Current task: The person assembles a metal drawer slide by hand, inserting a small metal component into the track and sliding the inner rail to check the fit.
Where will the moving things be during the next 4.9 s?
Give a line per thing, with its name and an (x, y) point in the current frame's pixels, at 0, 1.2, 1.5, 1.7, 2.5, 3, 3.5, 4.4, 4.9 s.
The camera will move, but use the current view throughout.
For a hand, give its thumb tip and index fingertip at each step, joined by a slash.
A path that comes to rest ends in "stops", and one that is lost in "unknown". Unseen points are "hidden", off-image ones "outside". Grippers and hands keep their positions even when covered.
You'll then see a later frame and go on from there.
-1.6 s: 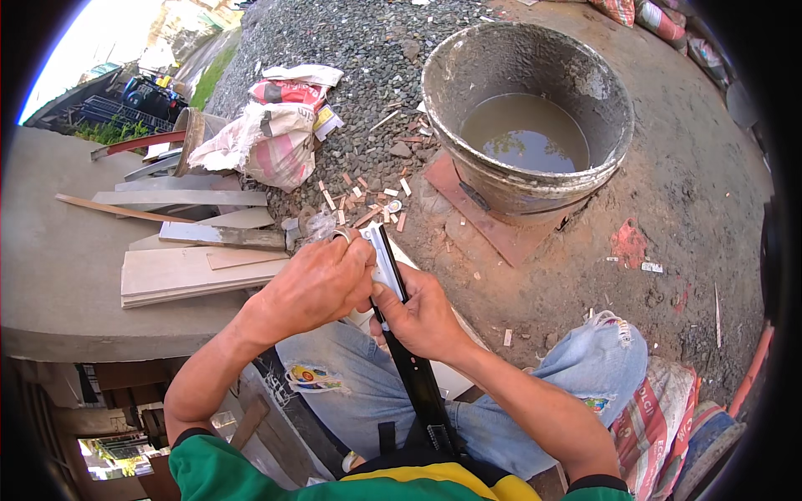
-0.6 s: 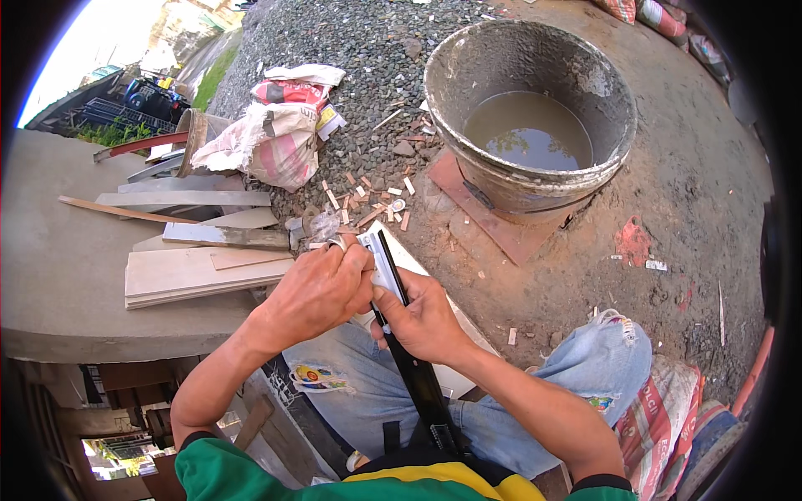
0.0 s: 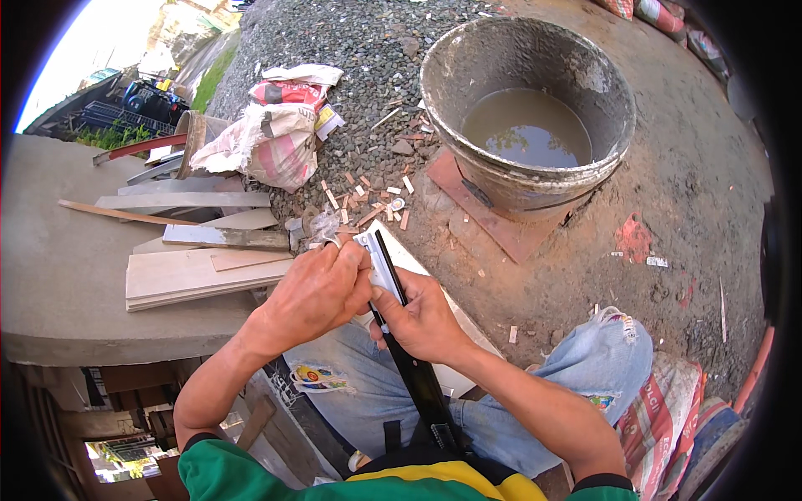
black and silver drawer slide: (409, 356) (398, 350) (393, 342) (400, 341) (395, 323) (393, 324) (393, 327) (399, 324) (398, 322)
left hand: (364, 281)/(357, 267) (373, 259)/(373, 253) (370, 242)/(403, 257) (380, 235)/(424, 261) (364, 236)/(404, 240) (370, 251)/(401, 253) (371, 259)/(398, 252) (375, 258)/(399, 262) (377, 255)/(399, 271)
right hand: (372, 290)/(362, 292) (372, 297)/(364, 300) (375, 292)/(370, 296) (384, 287)/(380, 294) (415, 292)/(391, 331) (406, 311)/(391, 334) (432, 252)/(434, 242) (391, 291)/(394, 276) (396, 286)/(396, 274)

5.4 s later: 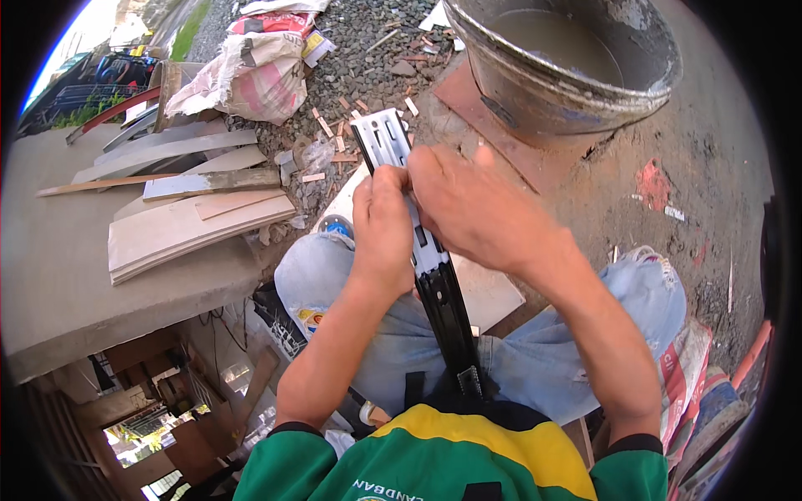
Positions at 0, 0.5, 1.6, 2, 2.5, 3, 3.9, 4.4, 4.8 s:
black and silver drawer slide: (429, 261) (429, 261) (430, 267) (422, 268) (424, 277) (376, 285) (268, 269) (302, 270) (271, 316)
left hand: (389, 166)/(422, 183) (386, 163)/(427, 179) (396, 175)/(413, 167) (396, 174)/(400, 133) (394, 181)/(387, 110) (343, 198)/(329, 127) (214, 187)/(211, 157) (217, 233)/(207, 205) (177, 280)/(172, 263)
right hand: (428, 196)/(428, 179) (426, 193)/(430, 178) (416, 232)/(425, 201) (416, 222)/(421, 202) (401, 229)/(397, 263) (354, 241)/(340, 250) (224, 222)/(228, 224) (339, 281)/(342, 260) (310, 333)/(301, 293)

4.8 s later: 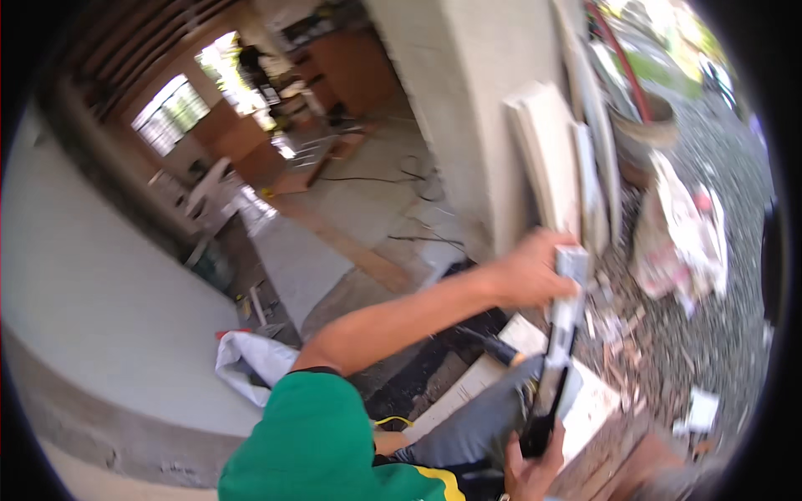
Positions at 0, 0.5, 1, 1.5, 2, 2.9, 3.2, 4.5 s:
black and silver drawer slide: (541, 420) (540, 390) (552, 424) (566, 431) (580, 418) (620, 373) (637, 462) outside
left hand: (567, 288)/(573, 261) (532, 270)/(534, 259) (534, 307)/(537, 311) (521, 326)/(529, 332) (517, 366)/(512, 379) (600, 385)/(606, 410) (617, 471)/(611, 494) outside
right hand: (509, 433)/(540, 412) (522, 433)/(550, 404) (534, 471)/(567, 438) (562, 481)/(587, 442) (598, 448)/(600, 409) (569, 492)/(555, 468) outside outside

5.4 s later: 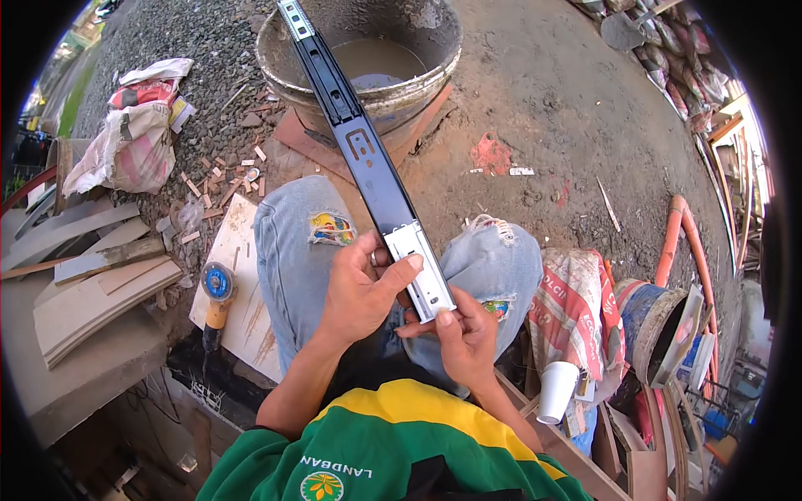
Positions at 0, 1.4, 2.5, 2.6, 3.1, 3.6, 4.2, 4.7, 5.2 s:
black and silver drawer slide: (362, 150) (404, 137) (413, 144) (421, 148) (441, 170) (411, 145) (409, 140) (400, 139) (407, 142)
left hand: (418, 260)/(414, 244) (459, 255)/(491, 224) (454, 263)/(485, 244) (452, 261)/(487, 242) (461, 249)/(492, 234) (459, 262)/(492, 245) (462, 268)/(493, 248) (458, 270)/(488, 249) (454, 272)/(484, 251)
right hand: (442, 311)/(425, 288) (476, 292)/(491, 284) (497, 301)/(492, 284) (499, 297)/(494, 280) (490, 304)/(494, 274) (475, 285)/(483, 266) (481, 284)/(498, 284) (476, 293)/(496, 291) (517, 305)/(513, 303)

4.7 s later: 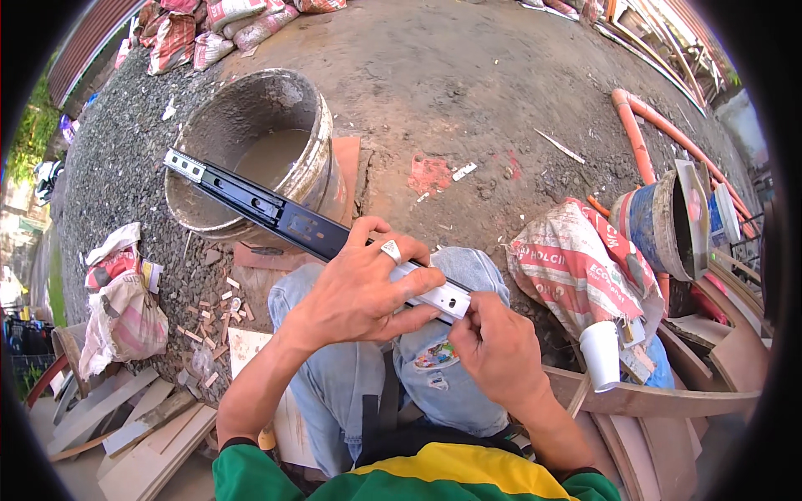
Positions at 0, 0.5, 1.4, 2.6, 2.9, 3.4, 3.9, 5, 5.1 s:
small metal component: hidden (491, 306) (496, 299) hidden hidden hidden hidden (489, 305) (490, 284)
left hand: (424, 313)/(437, 281) (421, 317)/(434, 285) (421, 314)/(452, 279) (435, 320)/(448, 287) stops
right hand: (455, 323)/(471, 312) (499, 313)/(496, 312) (507, 304)/(505, 307) (480, 315)/(474, 314) (484, 314)/(476, 311) (489, 311)/(475, 315) (486, 322)/(473, 327) (501, 306)/(493, 299) (501, 287)/(495, 281)

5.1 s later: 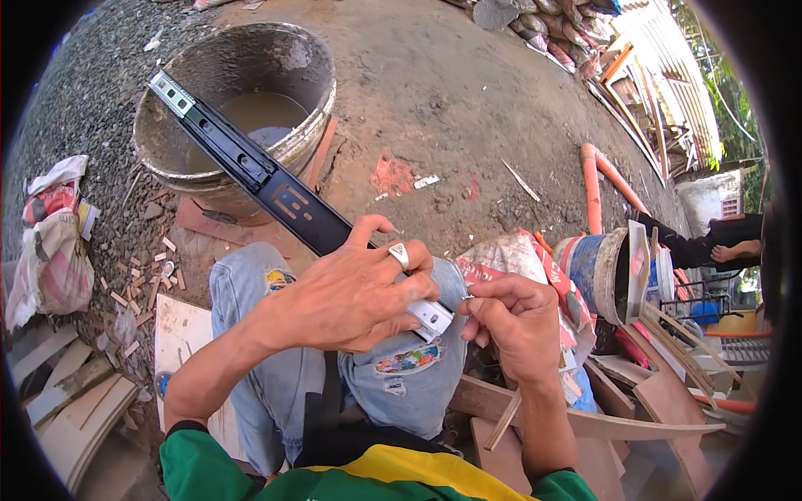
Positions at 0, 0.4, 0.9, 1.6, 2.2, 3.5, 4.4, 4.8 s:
small metal component: (465, 297) (441, 300) hidden hidden hidden hidden hidden hidden
left hand: (412, 327)/(430, 297) (412, 331)/(429, 293) (406, 333)/(422, 301) (404, 330)/(423, 312) stops
right hand: (476, 301)/(470, 294) (454, 299)/(448, 302) (448, 311)/(443, 317) (453, 324)/(441, 327) (441, 336)/(437, 337) (440, 349)/(426, 336) (438, 342)/(424, 337) (436, 345)/(423, 343)

